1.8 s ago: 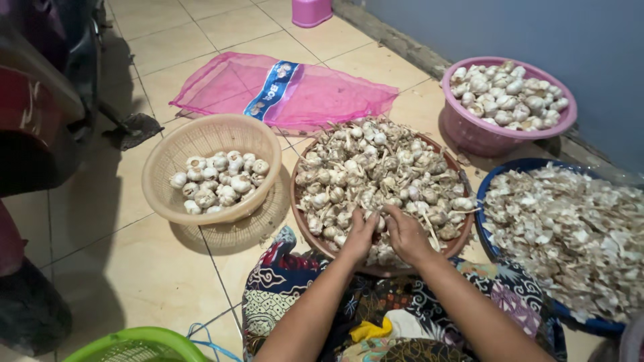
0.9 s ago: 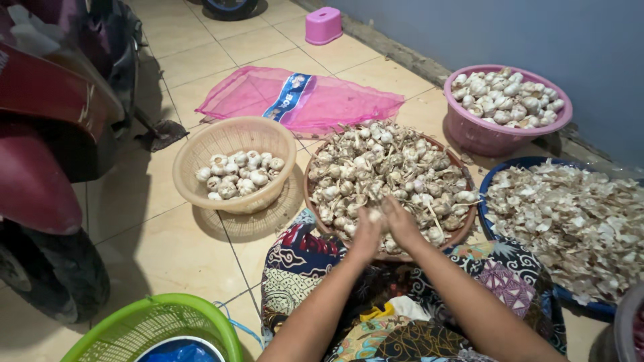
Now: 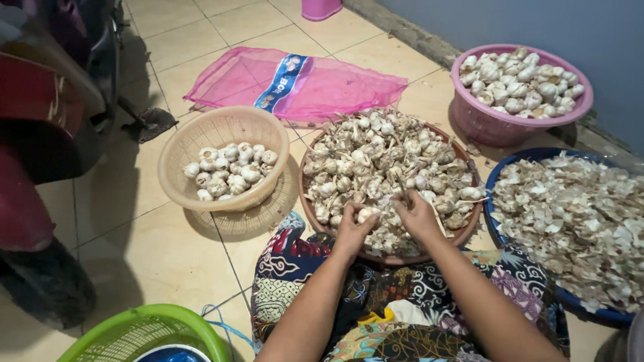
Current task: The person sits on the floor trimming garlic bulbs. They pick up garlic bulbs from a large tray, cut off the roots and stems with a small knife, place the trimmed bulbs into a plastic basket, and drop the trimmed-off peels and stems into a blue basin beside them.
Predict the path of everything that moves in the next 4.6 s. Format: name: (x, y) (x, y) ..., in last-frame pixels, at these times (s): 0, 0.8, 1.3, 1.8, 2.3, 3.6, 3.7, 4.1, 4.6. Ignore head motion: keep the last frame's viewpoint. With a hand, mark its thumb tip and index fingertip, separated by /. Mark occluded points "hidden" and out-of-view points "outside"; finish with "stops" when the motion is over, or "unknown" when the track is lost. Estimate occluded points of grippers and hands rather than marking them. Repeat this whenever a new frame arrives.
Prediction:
small knife with green handle: (404, 193) (399, 207) (402, 208) (395, 204) hidden (404, 209) (404, 202) (406, 209) hidden
cream garlic bulb: (366, 215) (378, 222) (377, 222) (378, 227) (377, 212) (382, 218) (379, 219) stops
left hand: (376, 216)/(366, 208) (377, 208)/(378, 214) (369, 209)/(372, 209) (377, 212)/(377, 218) (383, 216)/(374, 202) (388, 227)/(377, 203) (389, 230)/(375, 202) (386, 227)/(374, 204) (369, 210)/(368, 209)
right hand: (388, 204)/(394, 195) (381, 209)/(382, 210) (384, 205)/(388, 203) (379, 210)/(378, 211) (399, 209)/(392, 195) (390, 205)/(390, 207) (390, 205)/(387, 205) (392, 207)/(397, 199) (388, 214)/(393, 198)

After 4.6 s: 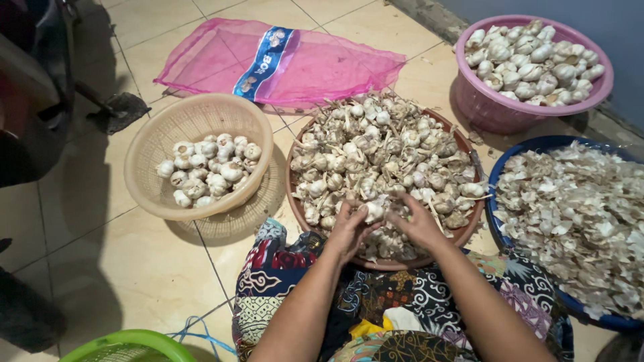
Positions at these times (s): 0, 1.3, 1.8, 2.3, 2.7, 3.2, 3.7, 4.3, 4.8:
small knife with green handle: hidden hidden hidden hidden hidden (421, 192) (398, 198) (398, 197) (389, 191)
cream garlic bulb: (372, 212) (376, 212) (370, 211) (362, 210) (358, 213) (271, 195) (173, 175) stops
large white garlic bulb: hidden hidden hidden hidden hidden hidden hidden (374, 195) (360, 202)
left hand: (364, 208)/(363, 206) (373, 207)/(368, 206) (369, 209)/(360, 201) (369, 210)/(356, 202) (354, 204)/(357, 200) (325, 183)/(290, 170) (361, 208)/(355, 200) (366, 195)/(364, 188) (362, 192)/(362, 186)
right hand: (385, 213)/(391, 193) (395, 213)/(390, 200) (392, 213)/(385, 197) (392, 213)/(386, 196) (388, 215)/(385, 198) (415, 196)/(412, 192) (384, 203)/(389, 190) (376, 193)/(377, 182) (370, 197)/(372, 190)

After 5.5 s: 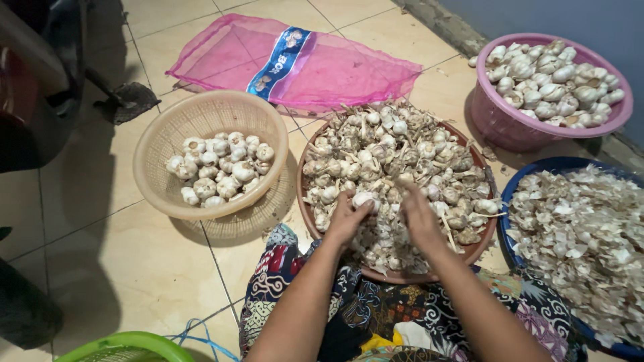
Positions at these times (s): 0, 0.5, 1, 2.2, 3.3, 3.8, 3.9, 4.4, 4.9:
small knife with green handle: (406, 201) (408, 205) (410, 209) (390, 207) (404, 205) (399, 206) (402, 204) (407, 204) (395, 208)
large white garlic bulb: (364, 202) (375, 212) (381, 208) (378, 208) (384, 215) (379, 210) (378, 213) (383, 218) (378, 221)
left hand: (369, 202)/(359, 191) (378, 207)/(370, 202) (385, 218)/(376, 196) (369, 201)/(366, 204) (386, 225)/(376, 205) (384, 221)/(375, 195) (388, 225)/(375, 196) (385, 220)/(379, 211) (378, 212)/(372, 208)
right hand: (403, 194)/(397, 180) (387, 208)/(383, 198) (397, 200)/(398, 190) (374, 210)/(382, 195) (387, 201)/(390, 203) (387, 203)/(393, 197) (388, 199)/(388, 199) (387, 201)/(387, 204) (380, 204)/(379, 200)

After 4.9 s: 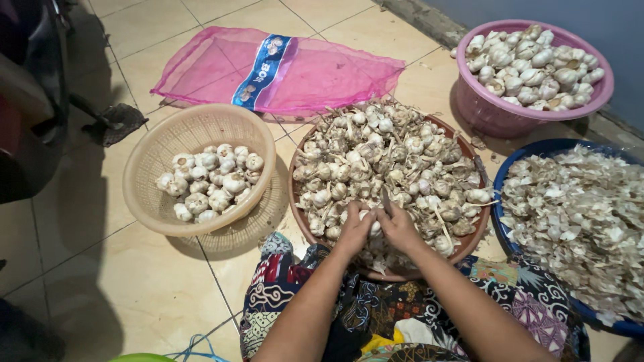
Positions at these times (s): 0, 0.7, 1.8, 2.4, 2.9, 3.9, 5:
small knife with green handle: (388, 206) hidden (393, 203) (406, 206) (402, 205) (404, 215) (399, 219)
large white garlic bulb: (370, 221) (364, 216) (368, 210) (204, 188) stops
left hand: (372, 211)/(367, 208) (355, 209)/(357, 200) (358, 202)/(366, 201) (323, 183)/(324, 179) (353, 224)/(358, 212) (378, 212)/(381, 210) (380, 215)/(374, 212)
right hand: (372, 203)/(372, 200) (380, 216)/(373, 204) (380, 207)/(379, 206) (393, 201)/(387, 202) (390, 216)/(388, 209) (383, 218)/(384, 210) (380, 222)/(383, 209)

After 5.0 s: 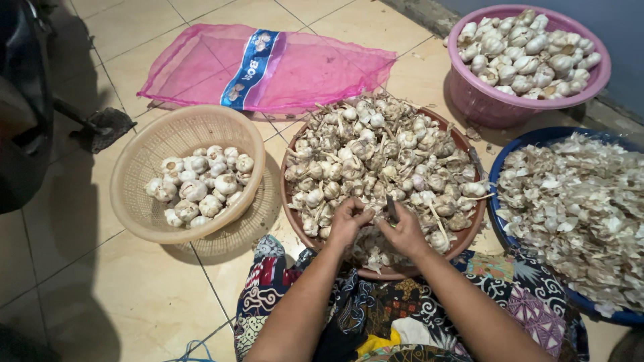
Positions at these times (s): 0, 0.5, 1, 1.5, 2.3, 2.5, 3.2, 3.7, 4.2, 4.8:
small knife with green handle: (393, 213) (533, 199) hidden hidden hidden hidden hidden (383, 209) (416, 181) (405, 205)
small garlic bulb: (372, 212) (553, 164) hidden hidden hidden hidden hidden hidden hidden hidden
garlic bulb: hidden hidden hidden hidden (356, 200) (356, 201) (367, 217) (375, 221) (376, 219) hidden
left hand: (375, 210)/(369, 208) (356, 191)/(353, 187) (327, 184)/(325, 185) (340, 185)/(337, 186) (364, 195)/(359, 187) (363, 196)/(352, 185) (371, 210)/(359, 201) (384, 221)/(374, 212) (374, 217)/(376, 208) (311, 187)/(292, 171)
right hand: (374, 217)/(378, 204) (535, 162)/(525, 171) (354, 199)/(350, 179) (365, 198)/(366, 183) (358, 190)/(361, 182) (362, 186)/(367, 178) (381, 220)/(374, 206) (376, 204)/(370, 200) (394, 179)/(409, 164) (388, 208)/(392, 200)

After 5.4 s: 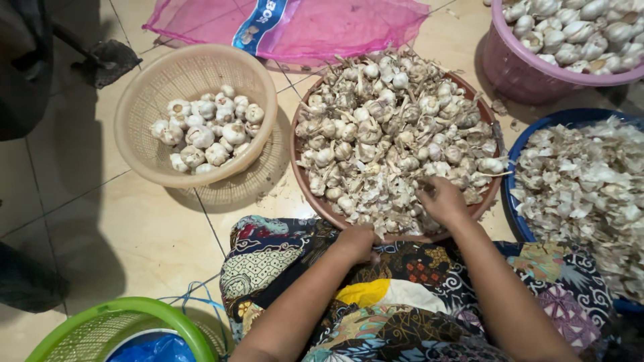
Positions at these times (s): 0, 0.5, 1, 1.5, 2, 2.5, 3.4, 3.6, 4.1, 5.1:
small knife with green handle: (426, 187) (404, 190) (350, 195) (345, 198) (354, 199) (355, 184) (342, 183) (346, 187) (345, 185) (401, 219)
handful of garlic peels: (397, 206) (397, 206) (390, 200) (425, 168) (604, 173) hidden hidden hidden hidden hidden
handful of garlic peels and stems: hidden hidden hidden hidden hidden hidden (437, 206) (422, 219) (519, 187) hidden
left hand: (374, 261)/(378, 244) (400, 237)/(397, 228) (362, 198)/(361, 193) (362, 197)/(359, 194) (368, 202)/(368, 198) (366, 191)/(369, 189) (353, 185)/(356, 180) (357, 185)/(361, 183) (352, 186)/(360, 190) (379, 234)/(378, 212)
right hand: (416, 193)/(422, 179) (395, 188)/(397, 182) (373, 212)/(378, 173) (407, 167)/(415, 166) (577, 166)/(589, 165) (470, 182)/(491, 150) (429, 204)/(425, 191) (418, 232)/(414, 209) (506, 186)/(528, 170) (395, 233)/(407, 200)

